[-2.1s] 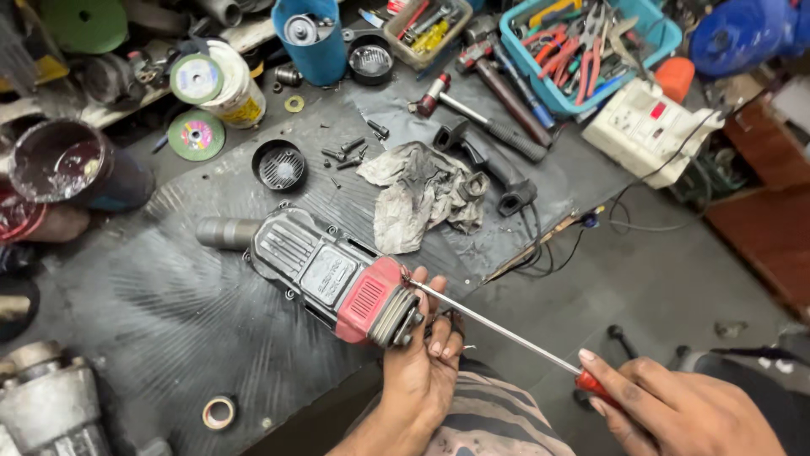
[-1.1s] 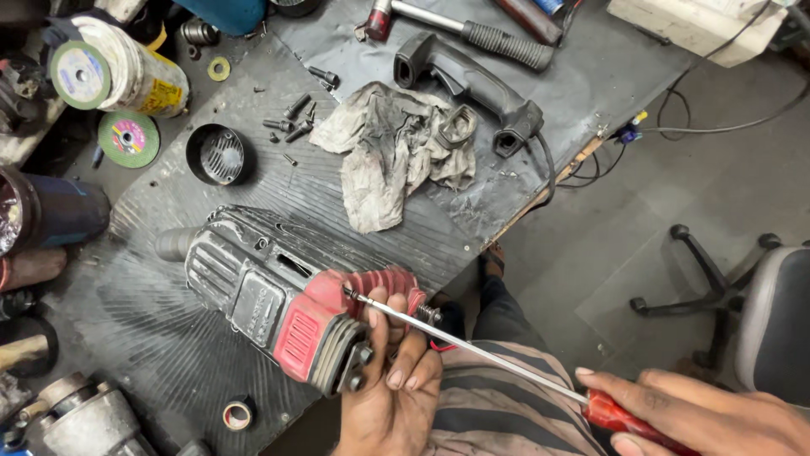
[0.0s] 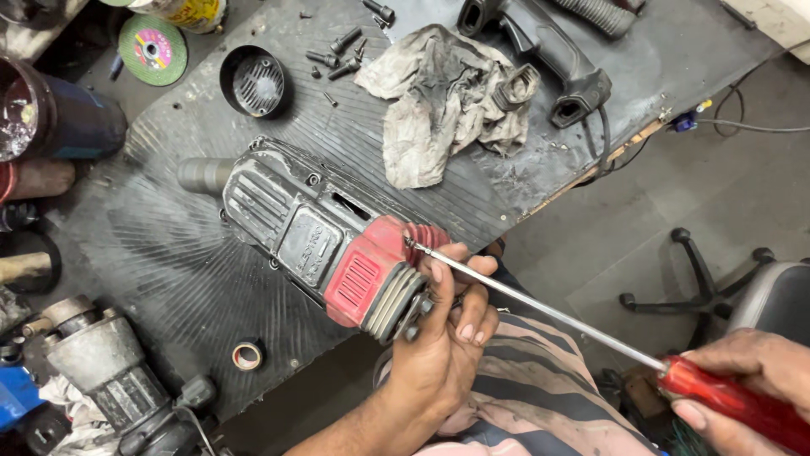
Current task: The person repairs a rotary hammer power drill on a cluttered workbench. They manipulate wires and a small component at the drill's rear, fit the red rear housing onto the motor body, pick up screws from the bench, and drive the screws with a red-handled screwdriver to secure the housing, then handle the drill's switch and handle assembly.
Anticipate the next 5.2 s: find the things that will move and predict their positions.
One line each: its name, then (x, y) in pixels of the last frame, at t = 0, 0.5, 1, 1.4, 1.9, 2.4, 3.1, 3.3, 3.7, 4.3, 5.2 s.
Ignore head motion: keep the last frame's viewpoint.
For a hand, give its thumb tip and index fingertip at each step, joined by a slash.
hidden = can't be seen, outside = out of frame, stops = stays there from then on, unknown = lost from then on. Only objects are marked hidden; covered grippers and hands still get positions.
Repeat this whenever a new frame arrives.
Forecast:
long red-handled screwdriver: (607, 342) (586, 320) (608, 294) (596, 301) (595, 297) (598, 289) (612, 270) (617, 278) (609, 278) (591, 293) (589, 291)
left hand: (434, 269)/(461, 249) (475, 277)/(486, 266) (497, 258)/(518, 241) (485, 255)/(520, 237) (491, 261)/(513, 248) (484, 260)/(511, 237) (504, 246)/(521, 230) (504, 247)/(524, 230) (517, 246)/(534, 234) (480, 268)/(508, 245) (521, 291)/(544, 285)
right hand: (683, 402)/(689, 361) (667, 405)/(694, 331) (691, 348)/(714, 295) (693, 335)/(691, 304) (690, 371)/(720, 343) (682, 365)/(700, 326) (684, 336)/(716, 282) (694, 336)/(709, 303) (688, 359)/(712, 302) (667, 358)/(682, 332) (670, 353)/(681, 323)

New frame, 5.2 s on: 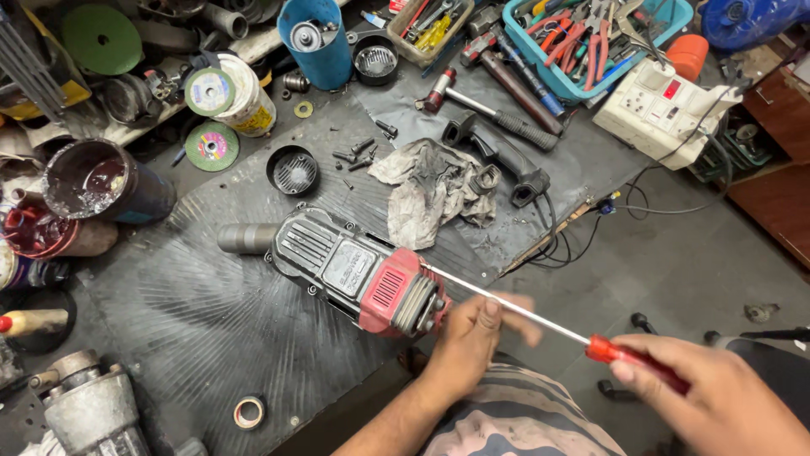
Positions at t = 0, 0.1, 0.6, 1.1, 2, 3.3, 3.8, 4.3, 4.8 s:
long red-handled screwdriver: (557, 328) (553, 326) (548, 323) (552, 328) (543, 324) (608, 290) (537, 337) (506, 354) (496, 348)
small dark screw: hidden hidden hidden hidden hidden hidden (374, 372) (424, 415) (415, 391)
left hand: (505, 310)/(520, 310) (535, 346)/(522, 351) (424, 256)/(406, 251) (423, 257)/(407, 255) (420, 255)/(409, 256) (316, 339)/(307, 327) (377, 375)/(372, 356) (402, 392)/(398, 368) (407, 396)/(410, 386)
right hand: (625, 369)/(629, 348) (612, 370)/(612, 352) (612, 372)/(612, 335) (618, 375)/(618, 332) (587, 368)/(617, 340) (596, 338)/(583, 332) (554, 361)/(547, 346) (534, 345)/(530, 338) (526, 344)/(522, 337)

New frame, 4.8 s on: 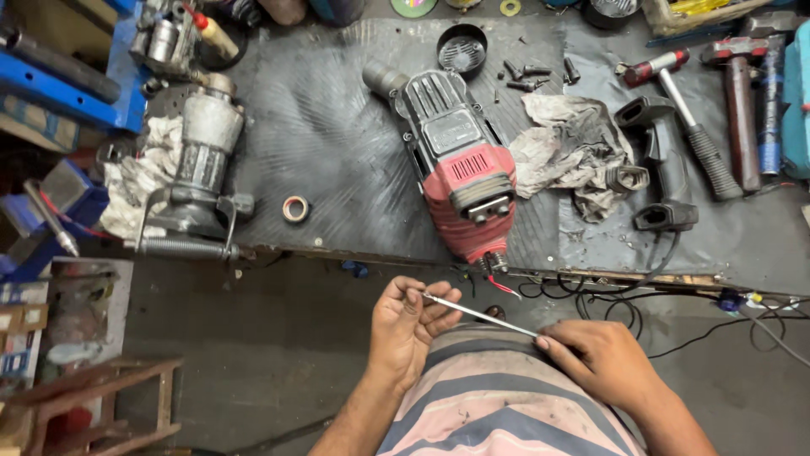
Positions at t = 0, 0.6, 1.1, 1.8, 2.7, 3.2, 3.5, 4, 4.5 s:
long red-handled screwdriver: (513, 327) (473, 347) (464, 387) (510, 366) (510, 363) (518, 370) (525, 386) stops
small dark screw: (421, 294) (405, 278) (417, 293) (455, 244) (456, 238) hidden hidden hidden hidden
left hand: (413, 290)/(420, 288) (398, 267)/(413, 269) (409, 286)/(424, 291) (447, 248)/(456, 247) (443, 233)/(448, 238) (453, 245)/(465, 254) (482, 331)/(517, 331) (502, 322)/(520, 332) (512, 334)/(518, 341)
right hand: (543, 344)/(543, 339) (490, 377)/(493, 373) (472, 424)/(470, 421) (518, 435)/(547, 407) (526, 422)/(540, 417) (529, 431)/(551, 415) (553, 434)/(545, 428) outside outside

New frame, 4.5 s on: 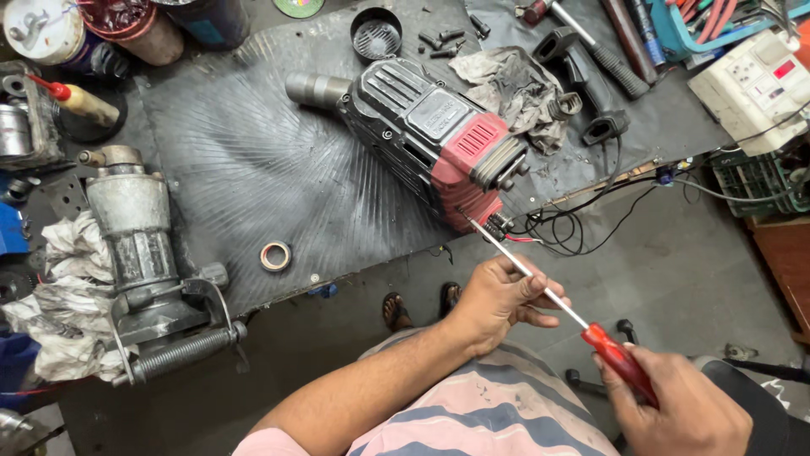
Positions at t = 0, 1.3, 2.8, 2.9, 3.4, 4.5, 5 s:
long red-handled screwdriver: (567, 309) (557, 308) (555, 316) (554, 315) (551, 320) (556, 310) (555, 311)
left hand: (541, 275)/(546, 279) (528, 277)/(542, 267) (513, 262)/(528, 255) (511, 264)/(528, 253) (511, 262)/(528, 255) (507, 255)/(523, 251) (502, 249)/(519, 247)
right hand: (616, 366)/(632, 350) (609, 358)/(606, 355) (599, 382)/(606, 375) (591, 379)/(583, 383) (581, 375)/(586, 352) (594, 367)/(613, 361) (592, 365)/(598, 358)

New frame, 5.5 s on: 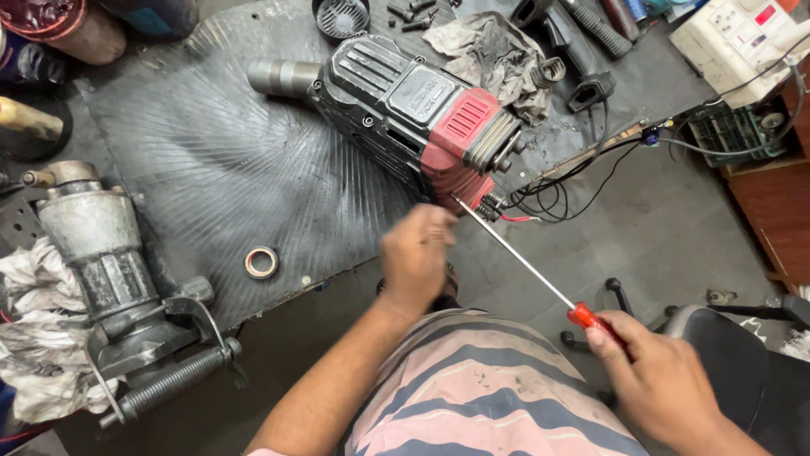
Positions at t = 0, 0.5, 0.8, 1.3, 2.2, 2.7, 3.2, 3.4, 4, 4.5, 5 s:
red and grey rotary hammer drill: (408, 111) (403, 109) (402, 109) (407, 114) (436, 101) stops
long red-handled screwdriver: (554, 290) (564, 273) (562, 297) (568, 301) (632, 41) (605, 60) stops
short red wire: (515, 218) (515, 218) (515, 218) (515, 218) (515, 218) (515, 218) (518, 220) (519, 212) (528, 205) (513, 202) (491, 195)
left hand: (444, 214)/(455, 223) (463, 87)/(453, 63) (454, 93)/(450, 77) (452, 87)/(456, 74) (406, 80)/(411, 66) (469, 248)/(457, 243) (509, 233)/(503, 223) (509, 234)/(500, 225) (517, 237)/(515, 222) (490, 238)/(495, 219) (486, 216)/(475, 214)
right hand: (596, 336)/(601, 325) (595, 319)/(616, 302) (589, 333)/(605, 333) (599, 328)/(605, 340) (623, 102)/(646, 69) (531, 169)/(523, 164) (528, 238)/(519, 239) (536, 232)/(524, 227) (529, 217)/(530, 220) (517, 209)/(508, 213) (496, 204)/(488, 206)

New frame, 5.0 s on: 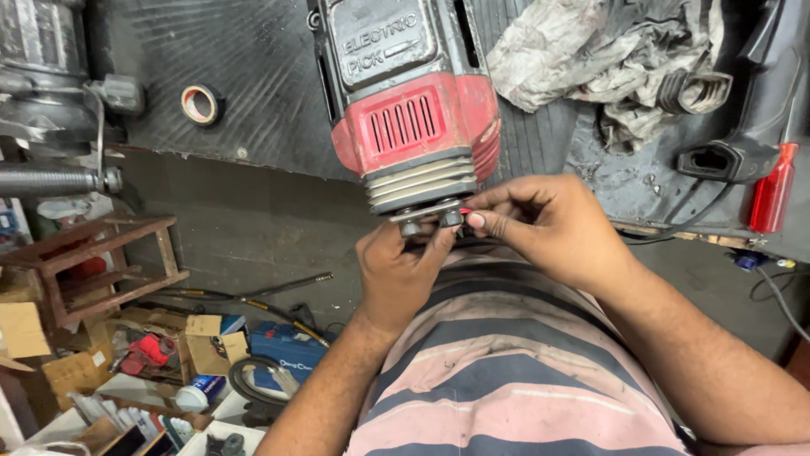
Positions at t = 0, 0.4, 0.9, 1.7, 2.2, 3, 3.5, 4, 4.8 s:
short red wire: (466, 212) hidden hidden hidden hidden (463, 242) (464, 239) (464, 245) (460, 250)
left hand: (451, 226)/(441, 216) (448, 219)/(437, 224) (447, 243)/(451, 213) (459, 226)/(450, 228) (450, 223)/(484, 193) (452, 234)/(466, 209) (442, 236)/(457, 212) (432, 237)/(458, 216) (453, 250)/(459, 253)
right hand: (480, 219)/(474, 212) (477, 214)/(485, 214) (501, 244)/(489, 211) (465, 253)/(454, 249) (461, 242)/(459, 249) (468, 254)/(462, 262) (469, 256)/(469, 264) (471, 274)/(480, 271) (475, 289)/(483, 284)

